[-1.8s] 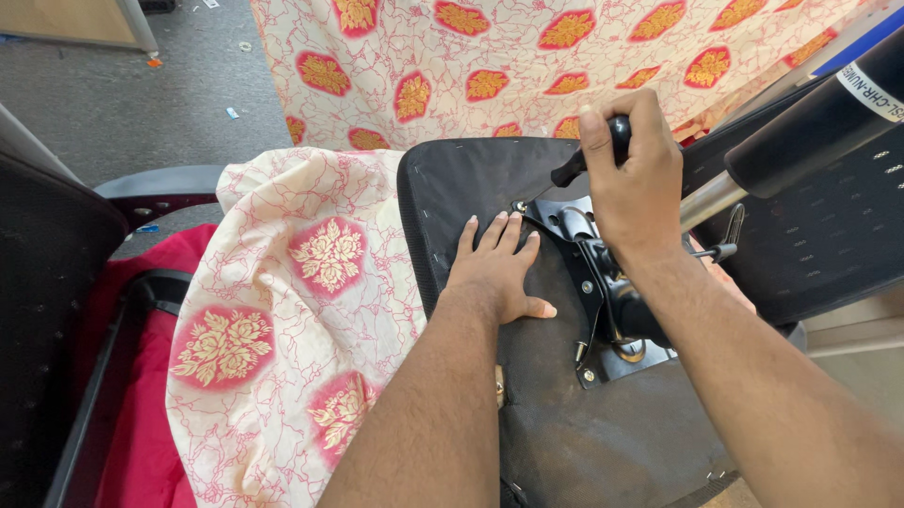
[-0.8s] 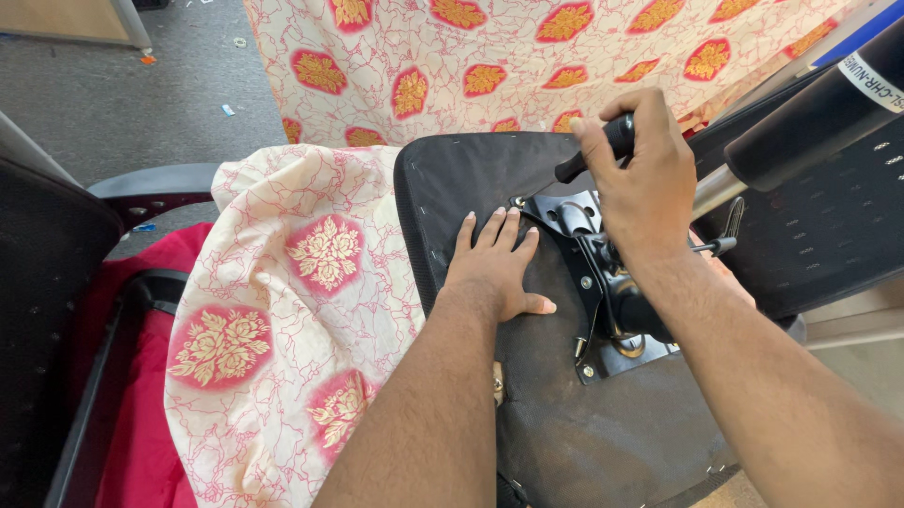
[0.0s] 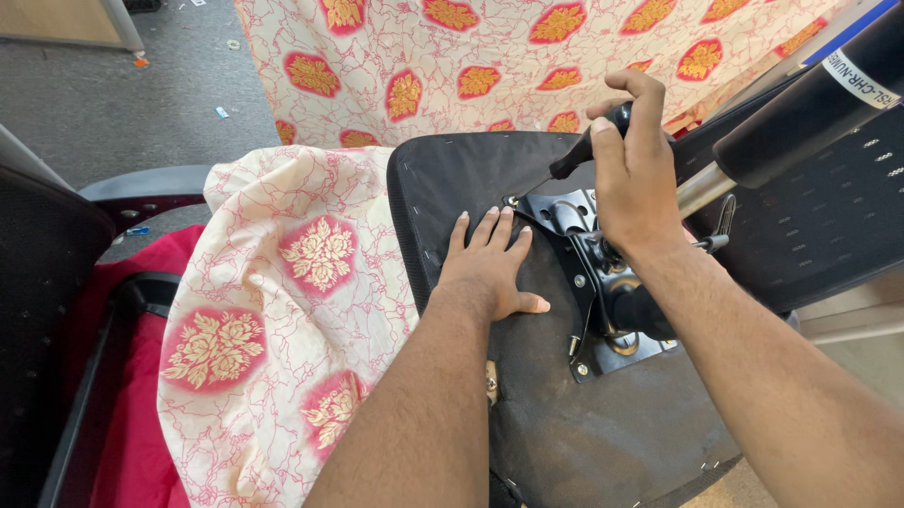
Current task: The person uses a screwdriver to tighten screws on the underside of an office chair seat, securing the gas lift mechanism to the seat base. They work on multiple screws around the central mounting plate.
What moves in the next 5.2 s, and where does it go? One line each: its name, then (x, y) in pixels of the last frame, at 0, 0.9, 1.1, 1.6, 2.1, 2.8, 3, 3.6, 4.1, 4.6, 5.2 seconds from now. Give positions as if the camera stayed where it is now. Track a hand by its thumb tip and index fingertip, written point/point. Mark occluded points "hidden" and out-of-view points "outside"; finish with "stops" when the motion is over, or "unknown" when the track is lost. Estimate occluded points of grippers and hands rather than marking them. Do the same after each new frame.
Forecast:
right hand: (606, 118)/(615, 86) (592, 113)/(619, 126) (601, 99)/(623, 97) (572, 115)/(601, 123) (589, 120)/(622, 127) (573, 121)/(615, 131) (571, 114)/(594, 77) (583, 117)/(617, 90) (584, 114)/(606, 139) (571, 140)/(602, 133) (585, 128)/(603, 117)

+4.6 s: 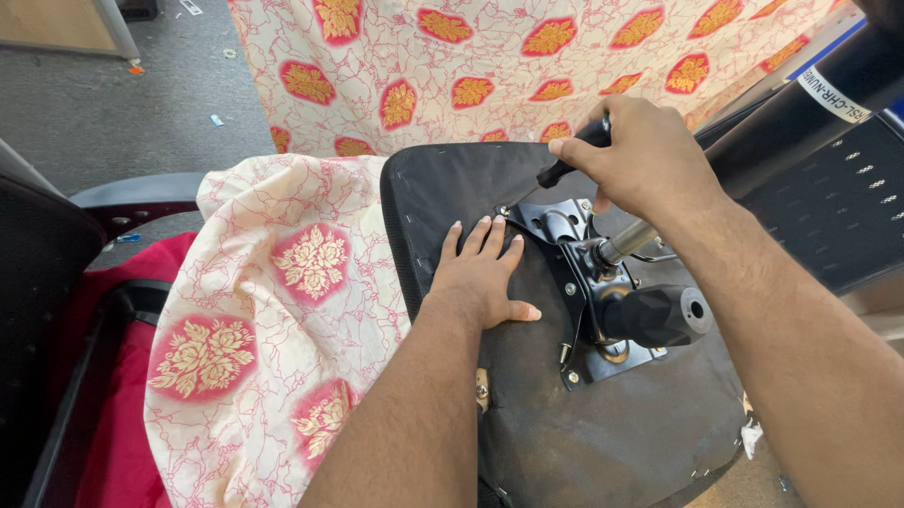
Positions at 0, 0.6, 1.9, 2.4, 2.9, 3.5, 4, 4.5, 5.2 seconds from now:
black-handled screwdriver: (559, 168) (561, 163) (559, 172) (559, 174) (565, 179) (566, 175) (572, 184) (569, 180) (570, 171)
left hand: (536, 319)/(518, 237) (536, 318)/(517, 234) (536, 342)/(516, 235) (537, 341)/(515, 236) (533, 343)/(513, 236) (526, 371)/(509, 262) (521, 400)/(513, 276) stops
right hand: (560, 150)/(591, 143) (573, 138)/(592, 127) (557, 146)/(600, 98) (560, 135)/(614, 120) (583, 144)/(610, 163) (589, 135)/(611, 155) (582, 155)/(611, 163) (576, 184)/(601, 148) (582, 172)/(601, 129)

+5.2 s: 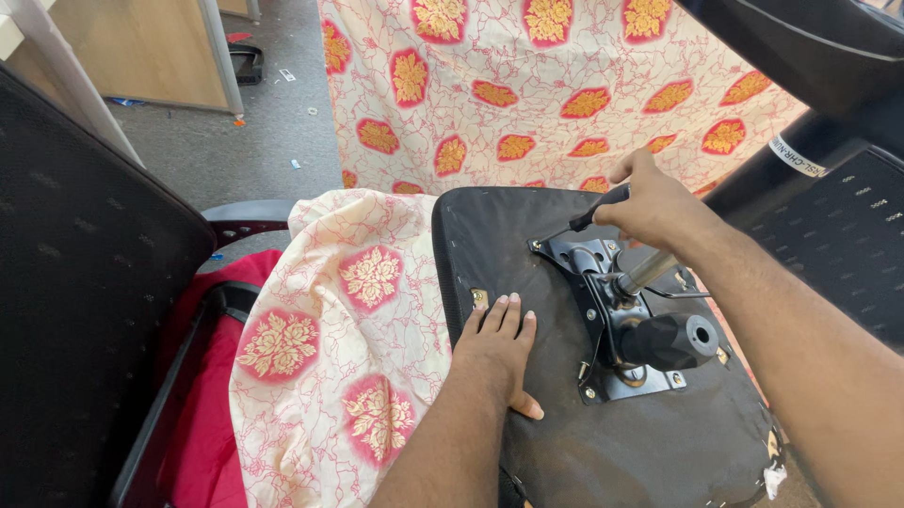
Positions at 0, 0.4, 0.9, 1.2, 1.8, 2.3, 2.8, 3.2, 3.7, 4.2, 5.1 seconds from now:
black-handled screwdriver: (588, 217) (589, 227) (590, 271) (586, 340) (620, 377) (717, 406) (783, 375) (783, 350) (741, 334) (740, 304) (857, 409)
silver screw: (535, 244) (537, 246) (555, 245) stops
silver screw: (583, 370) (583, 370) (583, 370) (583, 370) (583, 370) (583, 370) (578, 380) (573, 388) hidden hidden hidden
left hand: (539, 423)/(532, 311) (537, 424)/(532, 311) (540, 409)/(533, 320) (531, 395)/(526, 329) (592, 432)/(561, 363) (592, 425)/(573, 368) (558, 409)/(552, 357) (568, 383)/(555, 378) (676, 410)/(668, 410) (648, 406)/(634, 410) (746, 439)/(749, 424)
right hand: (597, 218)/(617, 183) (595, 206)/(621, 237) (590, 285)/(595, 264) (583, 396)/(583, 352) (631, 436)/(627, 404) (767, 453)/(749, 424) (807, 406)/(784, 370) (742, 363)/(755, 362) (719, 363)/(725, 354) (742, 318)/(730, 317) (873, 398)/outside

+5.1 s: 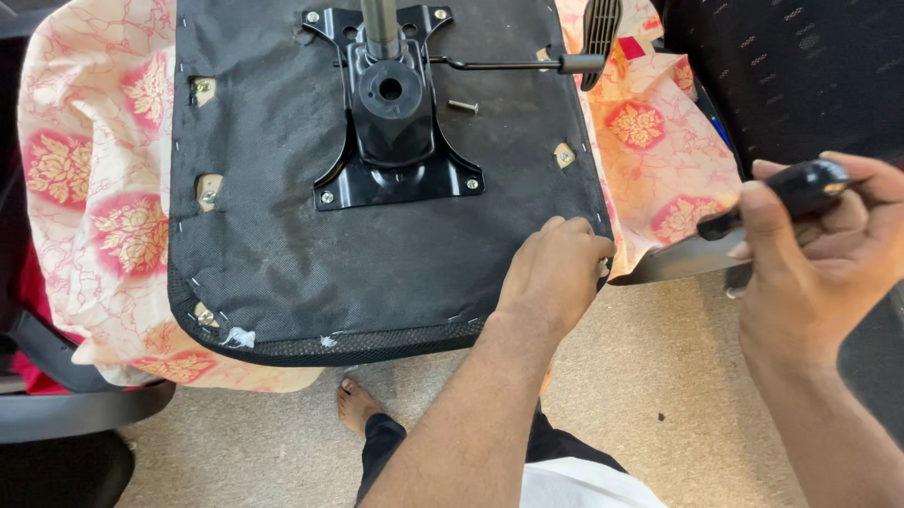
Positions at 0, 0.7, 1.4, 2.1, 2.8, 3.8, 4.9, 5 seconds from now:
black-handled screwdriver: (734, 217) (741, 204) (729, 217) (734, 213) (703, 236) (709, 227) (711, 236) (710, 247)
silver screw: hidden (597, 253) (595, 264) (600, 261) (592, 267) (604, 270) stops
left hand: (597, 267)/(612, 250) (608, 264)/(598, 248) (606, 262)/(601, 256) (620, 284)/(611, 252) (603, 290)/(602, 259) (598, 287)/(606, 262) (597, 283)/(601, 265) (602, 293)/(599, 268)
right hand: (760, 197)/(823, 170) (828, 167)/(861, 128) (797, 188)/(861, 140) (781, 197)/(892, 144) (712, 190)/(793, 152) (707, 174)/(795, 119) (726, 203)/(821, 135) (717, 184)/(821, 169)

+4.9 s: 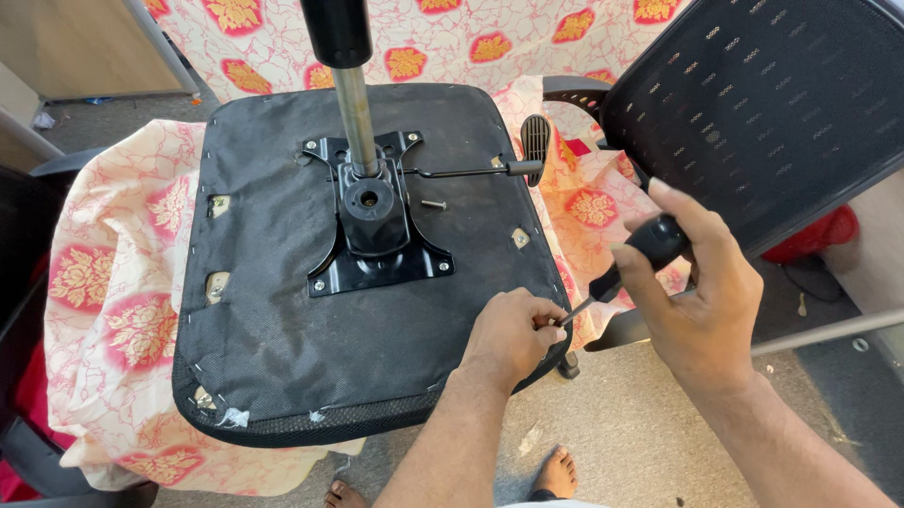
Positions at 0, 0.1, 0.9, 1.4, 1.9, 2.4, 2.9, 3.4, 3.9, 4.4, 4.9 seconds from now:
black-handled screwdriver: (614, 279) (622, 288) (621, 281) (624, 281) (623, 284) (625, 290) (628, 289) (632, 296) (631, 284) stops
right hand: (618, 254)/(662, 201) (614, 241)/(676, 222) (633, 228)/(658, 202) (620, 229)/(660, 207) (619, 221)/(655, 216) (631, 242)/(668, 233) (637, 235)/(666, 224) (645, 242)/(667, 238) (650, 242)/(667, 210) (654, 258)/(658, 218) (661, 268)/(668, 209)

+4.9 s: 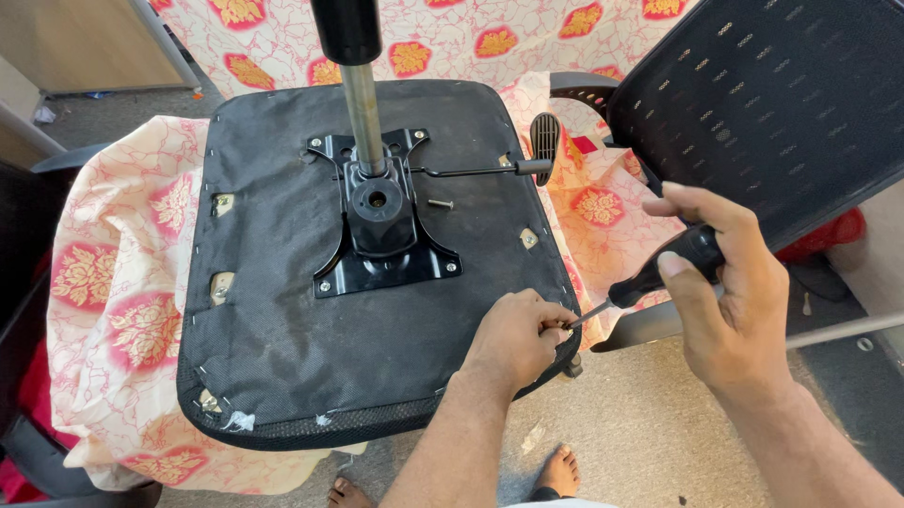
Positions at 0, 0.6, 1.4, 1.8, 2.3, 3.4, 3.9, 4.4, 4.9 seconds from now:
black-handled screwdriver: (638, 285) (630, 287) (627, 289) (622, 293) (629, 289) (619, 290) (623, 291) stops
right hand: (674, 268)/(684, 208) (641, 266)/(676, 212) (613, 243)/(661, 217) (614, 256)/(650, 224) (636, 265)/(688, 219) (632, 255)/(665, 208) (642, 260)/(677, 206) (634, 258)/(676, 230) (613, 247)/(663, 226)

